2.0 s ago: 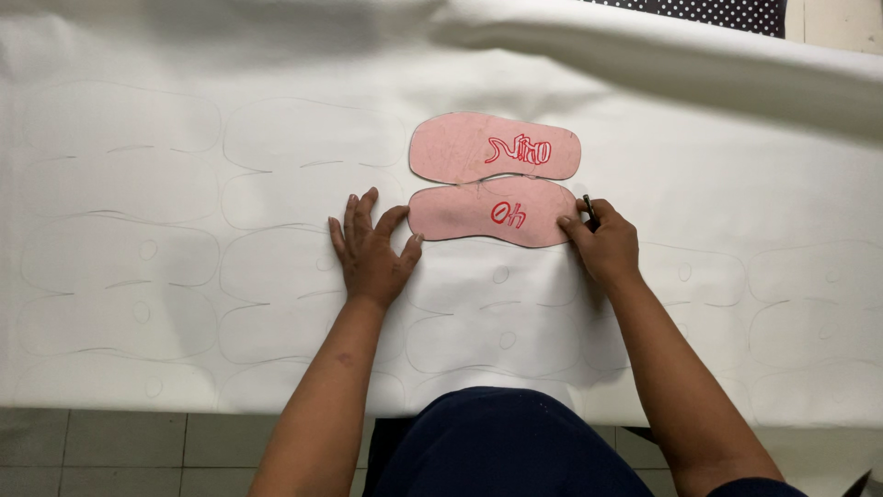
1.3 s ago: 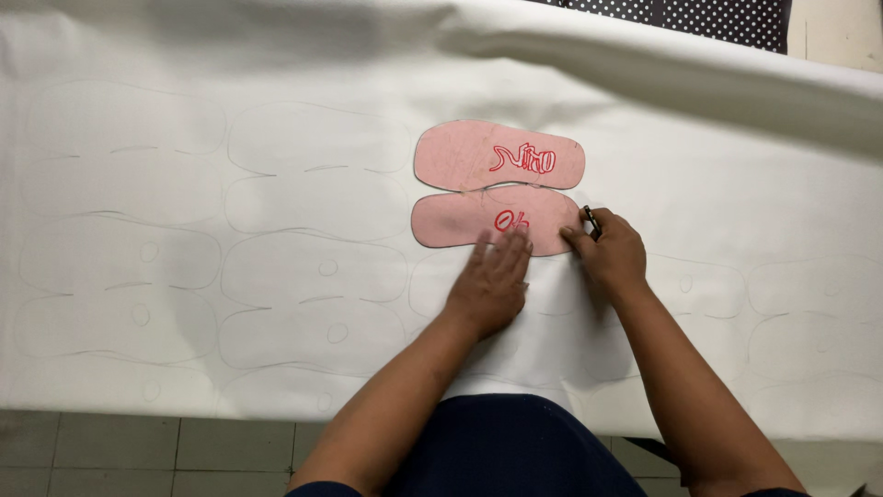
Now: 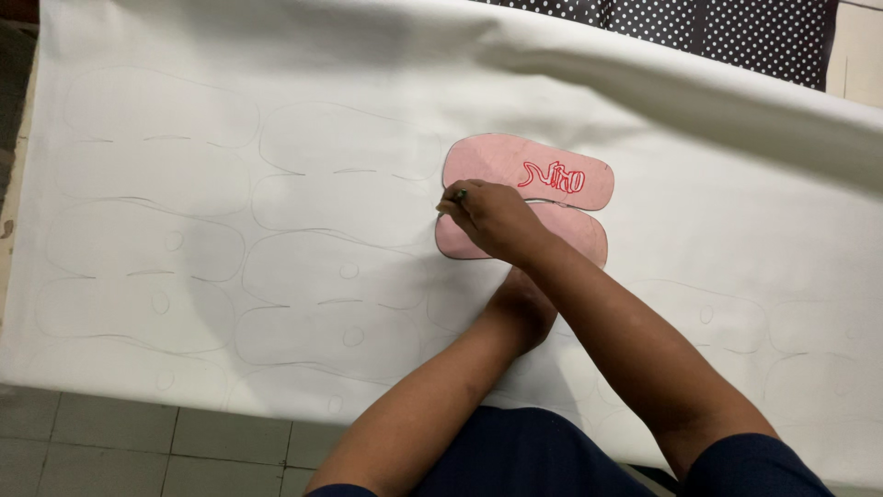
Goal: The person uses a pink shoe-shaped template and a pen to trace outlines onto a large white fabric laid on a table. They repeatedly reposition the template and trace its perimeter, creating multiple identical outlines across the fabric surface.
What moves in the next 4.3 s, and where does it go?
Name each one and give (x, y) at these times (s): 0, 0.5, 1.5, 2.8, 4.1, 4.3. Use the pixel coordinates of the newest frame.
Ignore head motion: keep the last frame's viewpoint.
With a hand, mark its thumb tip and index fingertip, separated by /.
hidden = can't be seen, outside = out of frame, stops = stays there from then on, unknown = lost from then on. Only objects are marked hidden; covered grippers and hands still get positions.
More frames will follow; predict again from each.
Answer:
black pencil: (455, 199) (457, 167) (639, 192) (596, 254) (631, 228) (613, 249)
left hand: (558, 289)/(565, 257) (548, 289)/(564, 258) (541, 298)/(561, 267) (546, 239)/(548, 252) (539, 274)/(551, 247) (538, 276)/(550, 247)
right hand: (443, 208)/(449, 206) (450, 180)/(465, 183) (633, 188)/(636, 188) (590, 244)/(585, 247) (618, 227)/(615, 229) (584, 248)/(589, 253)

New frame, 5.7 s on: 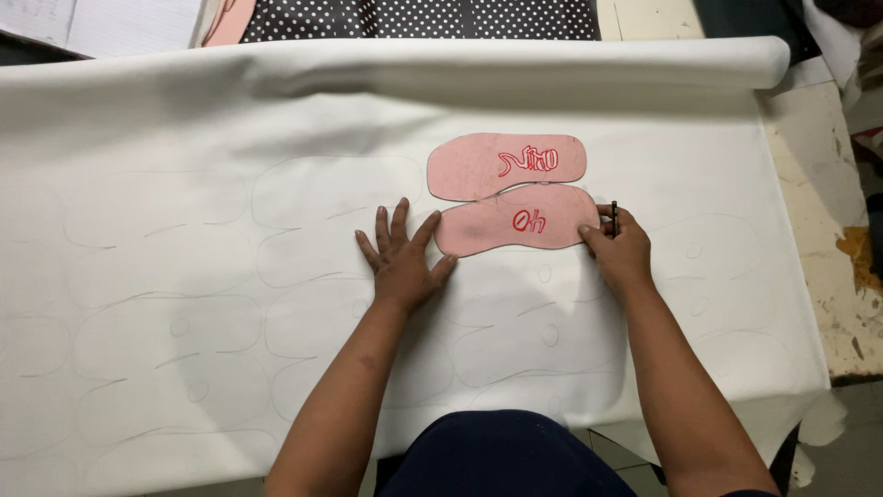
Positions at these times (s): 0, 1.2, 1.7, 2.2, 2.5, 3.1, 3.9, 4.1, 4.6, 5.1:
black pencil: (614, 218) (614, 217) (610, 216) (497, 234) (473, 244) (499, 180) (559, 113) (618, 131) (600, 177) (600, 242)
left hand: (455, 263)/(436, 219) (447, 256)/(436, 226) (446, 258)/(459, 234) (553, 298)/(544, 249) (554, 285)/(549, 245) (543, 302)/(531, 236) (540, 302)/(535, 239) (540, 302)/(534, 238) (539, 301)/(535, 238) (526, 207)/(529, 228)
right hand: (581, 227)/(594, 213) (582, 228)/(596, 216) (582, 229)/(600, 217) (485, 238)/(491, 240) (462, 251)/(471, 246) (484, 182)/(490, 185) (545, 110)/(552, 115) (605, 129)/(608, 136) (593, 174)/(590, 178) (585, 236)/(588, 237)

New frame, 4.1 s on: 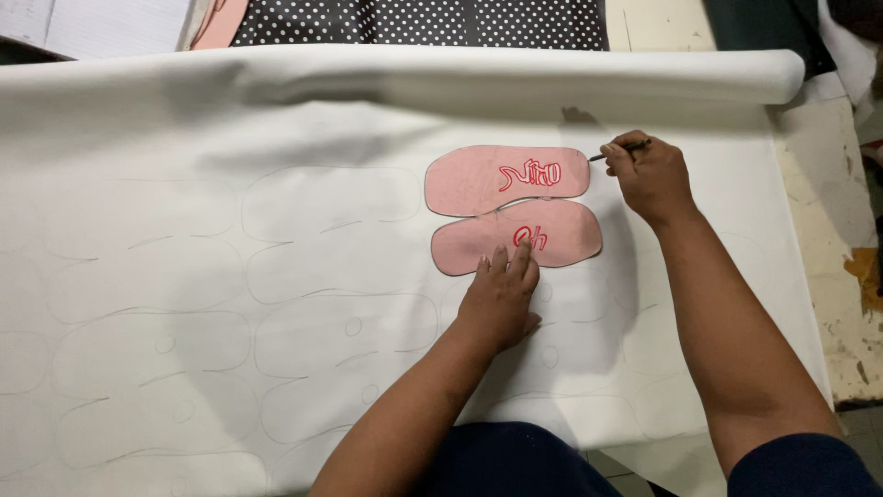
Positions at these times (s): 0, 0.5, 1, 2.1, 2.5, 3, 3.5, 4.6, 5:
pink double shoe-sole template: (512, 206) (512, 206) (512, 206) (512, 206) (512, 206) (512, 206) (503, 209) (671, 195) (664, 189)
black pencil: (620, 149) (599, 197) (598, 266) (534, 196) (536, 192) (543, 194) (611, 225) (764, 223) (778, 217)
left hand: (534, 324)/(529, 258) (534, 323)/(531, 258) (522, 226)/(525, 246) (512, 269)/(522, 246) (509, 272)/(522, 243) (508, 275)/(522, 243) (503, 275)/(517, 243) (614, 256)/(598, 217) (611, 250)/(599, 216)
right hand: (605, 147)/(609, 153) (592, 194)/(589, 198) (583, 260)/(586, 260) (527, 190)/(528, 198) (529, 183)/(530, 193) (536, 190)/(541, 191) (593, 233)/(595, 232) (728, 228)/(773, 215) (744, 226)/(748, 217)

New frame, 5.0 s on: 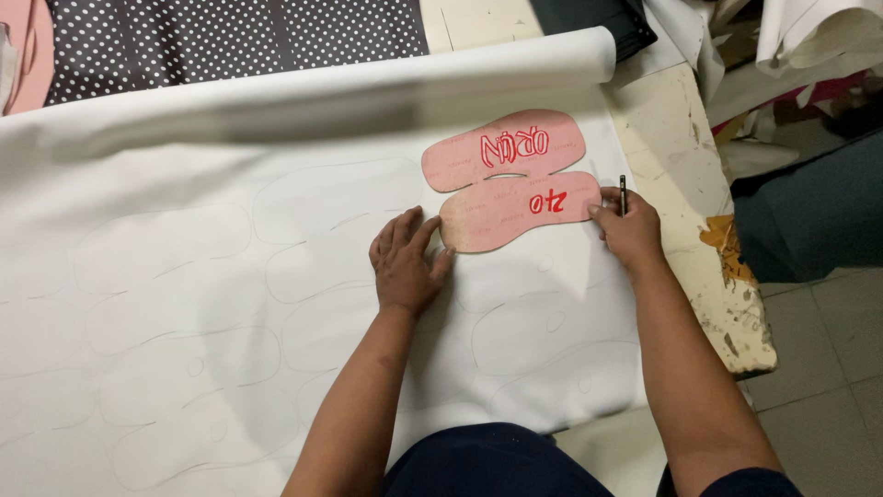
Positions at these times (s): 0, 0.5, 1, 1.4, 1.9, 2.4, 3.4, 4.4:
black pencil: (622, 195) (625, 197) (622, 194) (624, 194) (622, 194) (623, 194) (623, 196) (437, 195)
left hand: (452, 252)/(437, 220) (452, 250)/(436, 218) (451, 252)/(438, 220) (452, 253)/(440, 220) (451, 254)/(438, 223) (451, 252)/(438, 221) (452, 252)/(439, 222) (508, 255)/(510, 239)
right hand: (591, 208)/(598, 197) (589, 212)/(598, 197) (590, 217)/(601, 187) (589, 215)/(600, 188) (588, 215)/(599, 188) (589, 219)/(599, 190) (588, 220)/(598, 191) (425, 201)/(440, 204)

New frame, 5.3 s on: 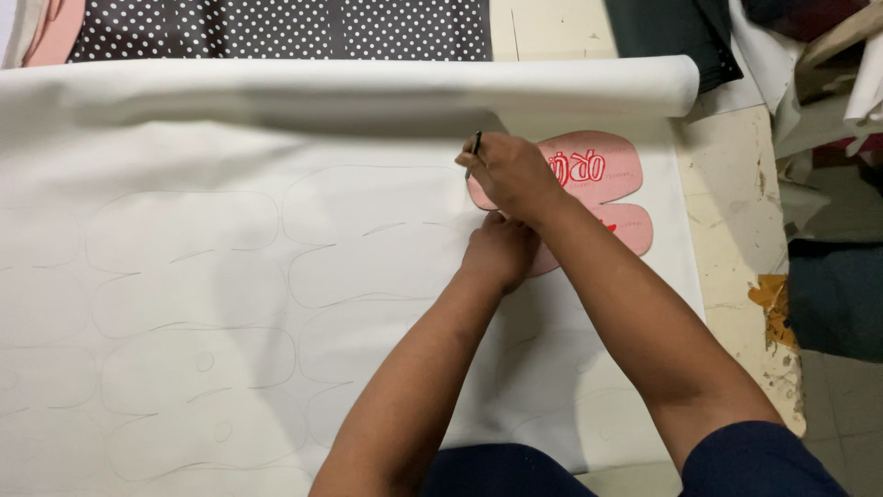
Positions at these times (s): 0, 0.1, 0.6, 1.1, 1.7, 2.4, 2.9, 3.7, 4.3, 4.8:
black pencil: (473, 152) (492, 136) (673, 137) (638, 194) (660, 263) (524, 291) (597, 205) (572, 196) hidden hidden
left hand: (531, 236)/(531, 221) (529, 236)/(539, 214) (533, 233)/(549, 199) (526, 250)/(562, 215) (531, 249)/(563, 218) (512, 246)/(549, 210) (527, 265)/(551, 239) (524, 268)/(547, 241) (528, 274)/(486, 228) (494, 261)/(468, 248)
right hand: (458, 156)/(468, 156) (477, 135)/(487, 138) (659, 131)/(657, 136) (632, 193)/(629, 197) (648, 260)/(650, 256) (507, 287)/(511, 279) (587, 205)/(583, 204) (566, 193)/(567, 195) outside outside

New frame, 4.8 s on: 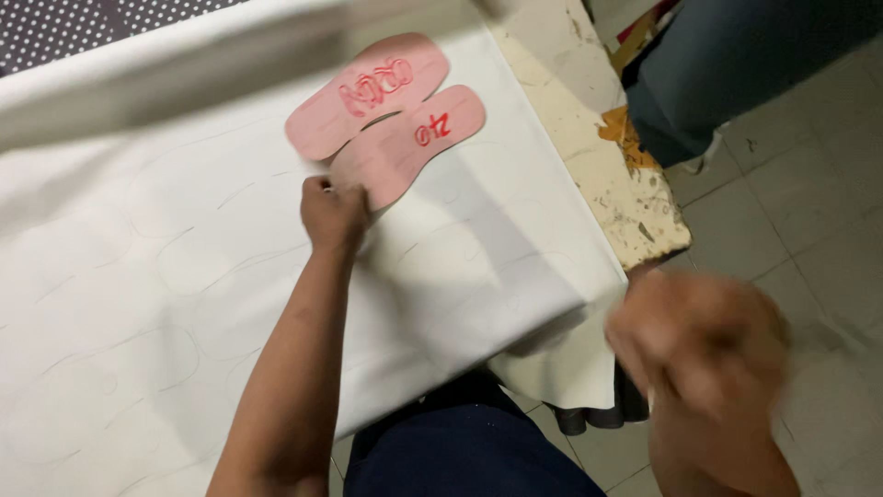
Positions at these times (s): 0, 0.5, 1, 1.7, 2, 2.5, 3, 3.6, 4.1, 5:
pink double shoe-sole template: (386, 123) (323, 188) (323, 188) (323, 188) (323, 188) (323, 182) (305, 191) (262, 204) (261, 206) (190, 283)
black pencil: hidden (659, 294) (623, 304) (573, 319) (529, 277) (438, 141) (457, 148) (451, 129) (453, 130) (393, 84)
large white fabric: (269, 242) (253, 243) (254, 251) (229, 262) (221, 275) stops
left hand: (356, 188)/(329, 185) (293, 333)/(262, 318) (291, 390)/(276, 367) (288, 380)/(275, 358) (293, 386)/(274, 359) (284, 314)/(277, 301) (277, 289)/(287, 283) (221, 294)/(240, 302) (222, 296)/(239, 300) (127, 377)/(149, 376)
right hand: (670, 354)/(661, 342) (625, 290)/(641, 292) (595, 363)/(603, 365) (555, 330)/(576, 303) (510, 295)/(525, 266) (416, 169)/(429, 139) (432, 129)/(423, 146) (426, 125)/(424, 126) (426, 128)/(425, 136) (370, 88)/(367, 89)

